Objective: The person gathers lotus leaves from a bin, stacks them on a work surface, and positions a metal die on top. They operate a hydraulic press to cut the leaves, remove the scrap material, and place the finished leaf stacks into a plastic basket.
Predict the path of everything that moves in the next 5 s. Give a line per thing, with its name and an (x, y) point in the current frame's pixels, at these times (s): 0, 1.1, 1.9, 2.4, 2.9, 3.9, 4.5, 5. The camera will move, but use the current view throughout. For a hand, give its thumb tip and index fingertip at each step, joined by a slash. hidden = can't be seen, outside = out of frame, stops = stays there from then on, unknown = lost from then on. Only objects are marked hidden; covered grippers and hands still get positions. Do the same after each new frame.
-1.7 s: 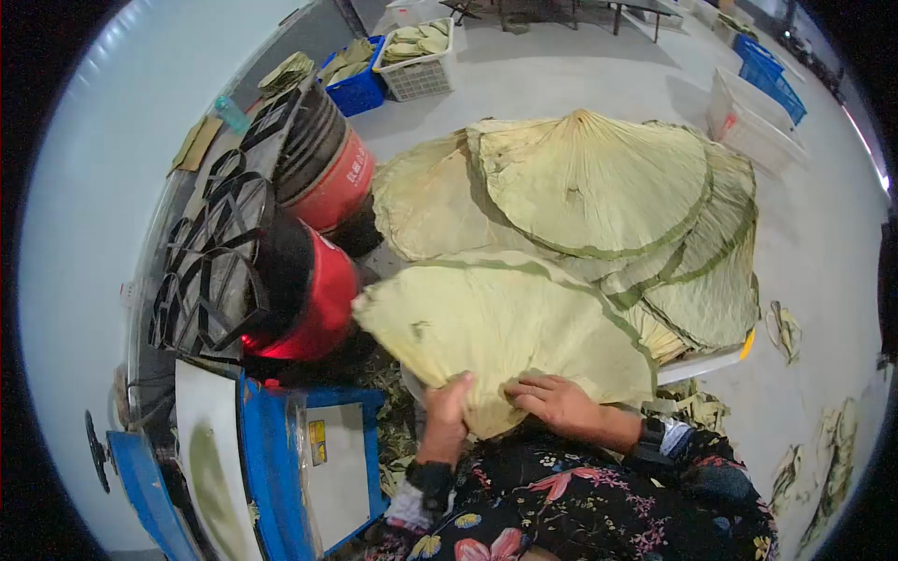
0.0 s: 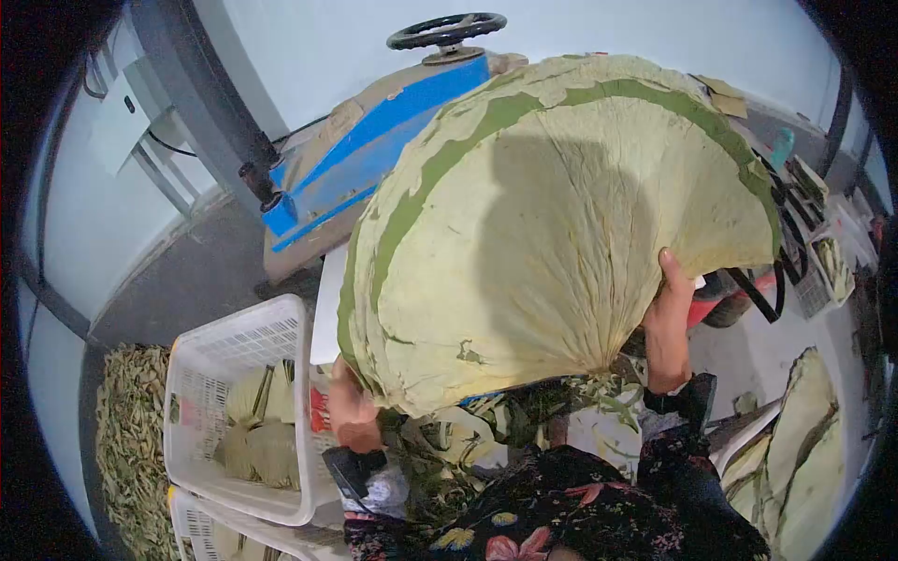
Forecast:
stack of dried lotus leaves: (554, 231) (526, 224) (503, 242) (530, 237) (521, 240) (459, 259) (485, 240) (515, 239)
fan-shaped black metal cutting die: (765, 211) (765, 211) (765, 211) (764, 213) (740, 201) (492, 237) (491, 230) (508, 224)
left hand: (353, 378)/(349, 334) (394, 300)/(384, 289) (526, 327)/(517, 291) (527, 333)/(511, 297) (521, 329)/(510, 298) (525, 329)/(510, 302) (526, 325)/(509, 306) (525, 326)/(516, 295)
right hand: (664, 253)/(671, 228) (639, 239)/(628, 221) (580, 252)/(596, 251) (742, 227)/(752, 226) (760, 222)/(762, 214) (515, 252)/(507, 244) (510, 268)/(499, 260) (513, 267)/(504, 260)

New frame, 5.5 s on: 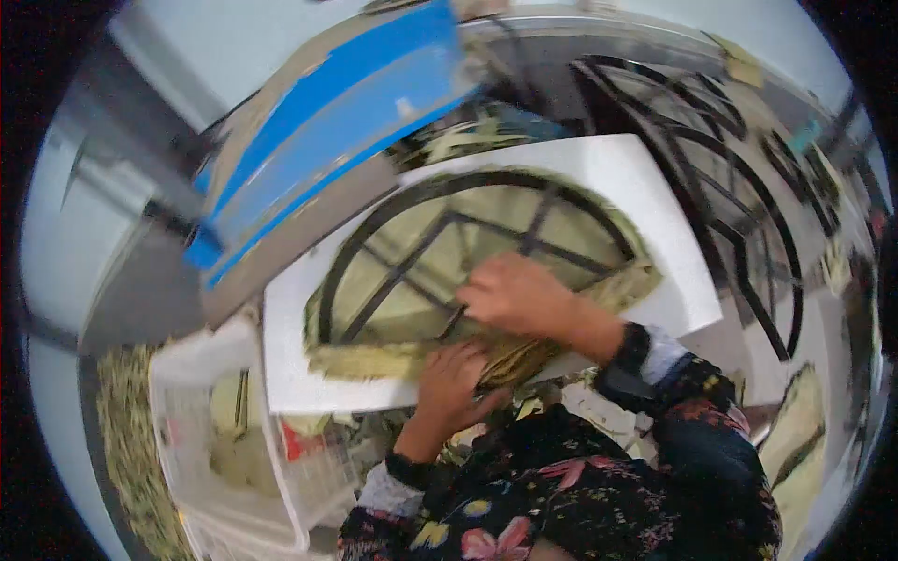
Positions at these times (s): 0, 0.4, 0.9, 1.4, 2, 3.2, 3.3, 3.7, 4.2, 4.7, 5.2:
stack of dried lotus leaves: (470, 273) (450, 285) (445, 288) (448, 285) (449, 288) (505, 278) (509, 277) (511, 271) (521, 272) (520, 270) (523, 261)
fan-shaped black metal cutting die: (470, 250) (434, 273) (422, 295) (421, 296) (425, 296) (519, 262) (527, 261) (545, 257) (559, 266) (567, 266) (590, 252)
left hand: (496, 386)/(481, 359) (471, 431)/(468, 415) (476, 422)/(472, 406) (469, 406)/(467, 384) (449, 390)/(458, 373) (525, 327)/(529, 307) (529, 326)/(535, 304) (554, 329)/(563, 288) (544, 333)/(562, 294) (550, 329)/(562, 286) (547, 310)/(561, 273)
right hand: (482, 313)/(471, 295) (473, 380)/(474, 350) (475, 373)/(476, 351) (480, 387)/(470, 355) (476, 354)/(475, 328) (577, 383)/(582, 356) (572, 378)/(582, 347) (568, 367)/(575, 329) (576, 362)/(582, 342) (587, 365)/(589, 338) (580, 354)/(586, 336)

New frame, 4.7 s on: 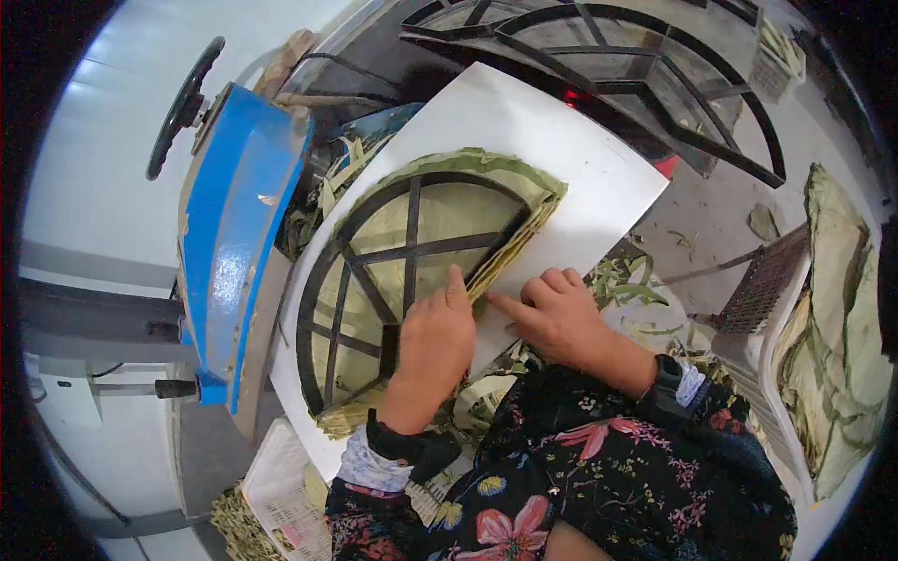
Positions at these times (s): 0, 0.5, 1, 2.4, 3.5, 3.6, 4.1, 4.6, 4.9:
stack of dried lotus leaves: (414, 273) (405, 265) (405, 263) (373, 309) (423, 230) stops
fan-shaped black metal cutting die: (390, 273) (387, 254) (381, 255) (414, 238) stops
blue hydraulic press swing arm: (236, 241) (236, 241) (236, 241) (245, 252) (286, 279) (290, 277) (297, 280) (293, 283) (305, 271)
left hand: (467, 311)/(449, 268) (447, 299)/(438, 259) (463, 289)/(439, 246) (156, 384)/(168, 381) (173, 435)/(178, 421) (178, 435)/(182, 421) (194, 434)/(199, 421) (188, 436)/(195, 420) (186, 451)/(190, 411)
right hand: (523, 325)/(504, 301) (507, 320)/(504, 299) (516, 307)/(502, 284) (457, 392)/(430, 381) (202, 416)/(214, 433) (210, 411)/(221, 428) (250, 402)/(255, 419) (228, 388)/(237, 391) (220, 274)/(258, 306)

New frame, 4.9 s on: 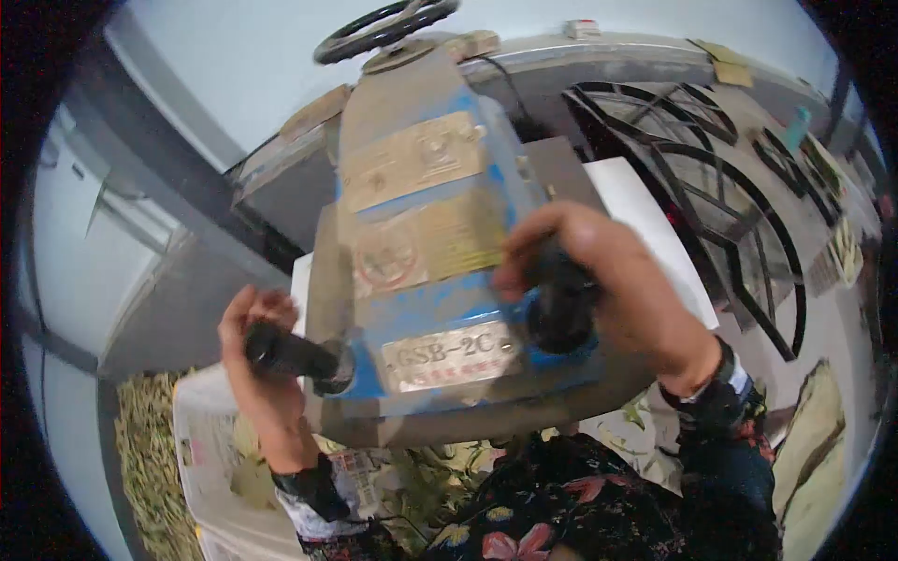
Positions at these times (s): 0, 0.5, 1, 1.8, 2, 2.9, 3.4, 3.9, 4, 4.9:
stack of dried lotus leaves: (605, 273) (605, 273) (605, 273) (605, 273) (605, 273) (605, 273) (605, 273) (452, 309) (460, 333) (532, 338)
fan-shaped black metal cutting die: (596, 274) (596, 274) (596, 274) (555, 270) (546, 270) (447, 301) (460, 300) (470, 299) (476, 324) (726, 195)
blue hydraulic press swing arm: (435, 238) (487, 227) (506, 217) (434, 235) (390, 244) (331, 170) stops
bunch of lotus leaf trimmings: hidden hidden hidden hidden hidden (468, 389) outside hidden hidden hidden
left hand: (222, 326)/(249, 289) (346, 308)/(355, 284) (438, 313)/(439, 293) (211, 341)/(208, 316) (347, 387)/(270, 342) (447, 411)/(449, 393) (470, 554)/(467, 538) (421, 317)/(438, 293) (425, 343)/(450, 327) (562, 407)/(566, 371)
right hand: (577, 216)/(515, 250) (671, 159)/(653, 186) (692, 161)/(674, 186) (530, 309)/(503, 258) (548, 270)/(567, 224) (529, 343)/(513, 326) (511, 322)/(491, 293) (507, 279)/(509, 271) (516, 306)/(518, 297) (777, 224)/(783, 226)

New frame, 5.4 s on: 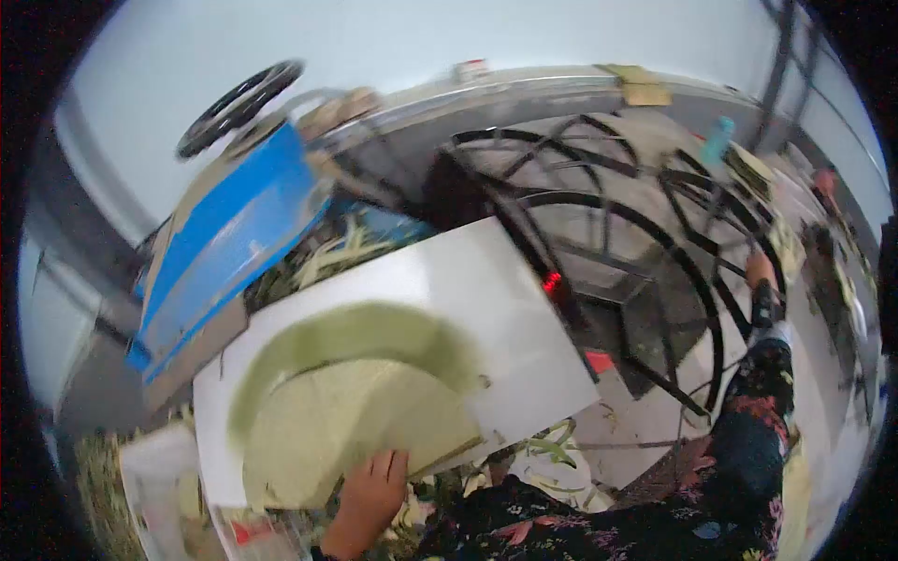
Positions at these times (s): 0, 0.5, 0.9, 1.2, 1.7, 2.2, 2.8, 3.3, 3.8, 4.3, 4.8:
stack of dried lotus leaves: (358, 425) (272, 436) (277, 460) (280, 457) outside hidden hidden hidden hidden hidden hidden
fan-shaped black metal cutting die: (723, 231) (627, 206) hidden hidden hidden hidden hidden (698, 238) stops
left hand: (396, 479)/(399, 456) (265, 501)/(255, 488) (272, 520)/(267, 508) (278, 517)/(291, 492) outside unknown
right hand: (749, 264)/(751, 260) (741, 215)/(742, 208) (486, 234)/(477, 203) (272, 389)/(273, 365) (306, 470)/(296, 450) (305, 468)/(300, 447) (340, 430)/(332, 410) outside (740, 557)/(730, 552) (784, 541)/(780, 533) unknown

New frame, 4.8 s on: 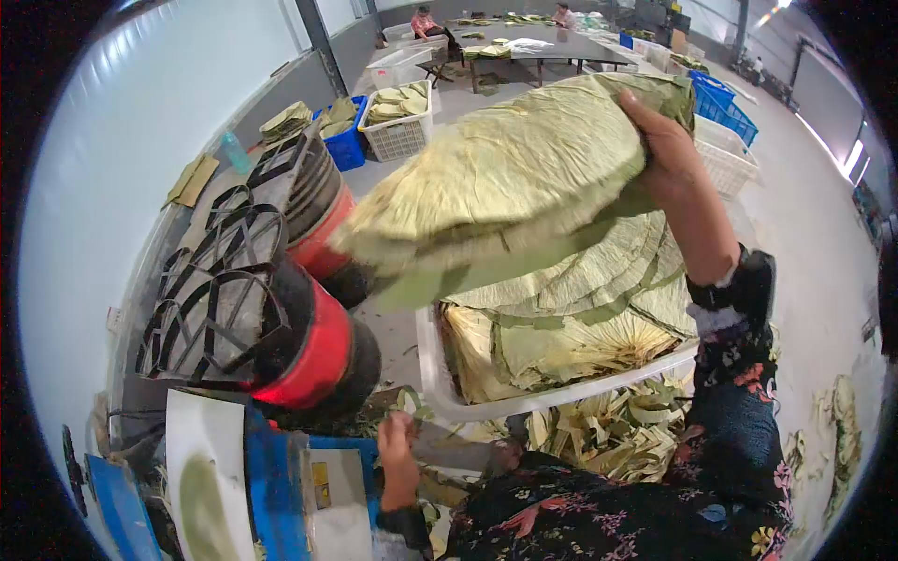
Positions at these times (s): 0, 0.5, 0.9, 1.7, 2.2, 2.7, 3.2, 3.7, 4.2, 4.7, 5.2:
stack of dried lotus leaves: (512, 175) (422, 433) (328, 422) (317, 479) (205, 462) (128, 482) (144, 498) (157, 504) (168, 500) (175, 502) (155, 496)
left hand: (395, 423)/(400, 414) (277, 406)/(292, 375) (238, 490)/(245, 446) (375, 548)/(372, 521) outside/(314, 552) outside/(191, 558) outside outside outside outside outside
right hand: (622, 92)/(599, 98) (487, 352)/(466, 340) (432, 435)/(416, 408) (393, 482)/(370, 459) (243, 492)/(243, 462) (193, 479)/(184, 457) (176, 436)/(168, 439) (177, 437)/(176, 435) (185, 443)/(180, 433) (176, 444)/(175, 433) (178, 434)/(172, 432)

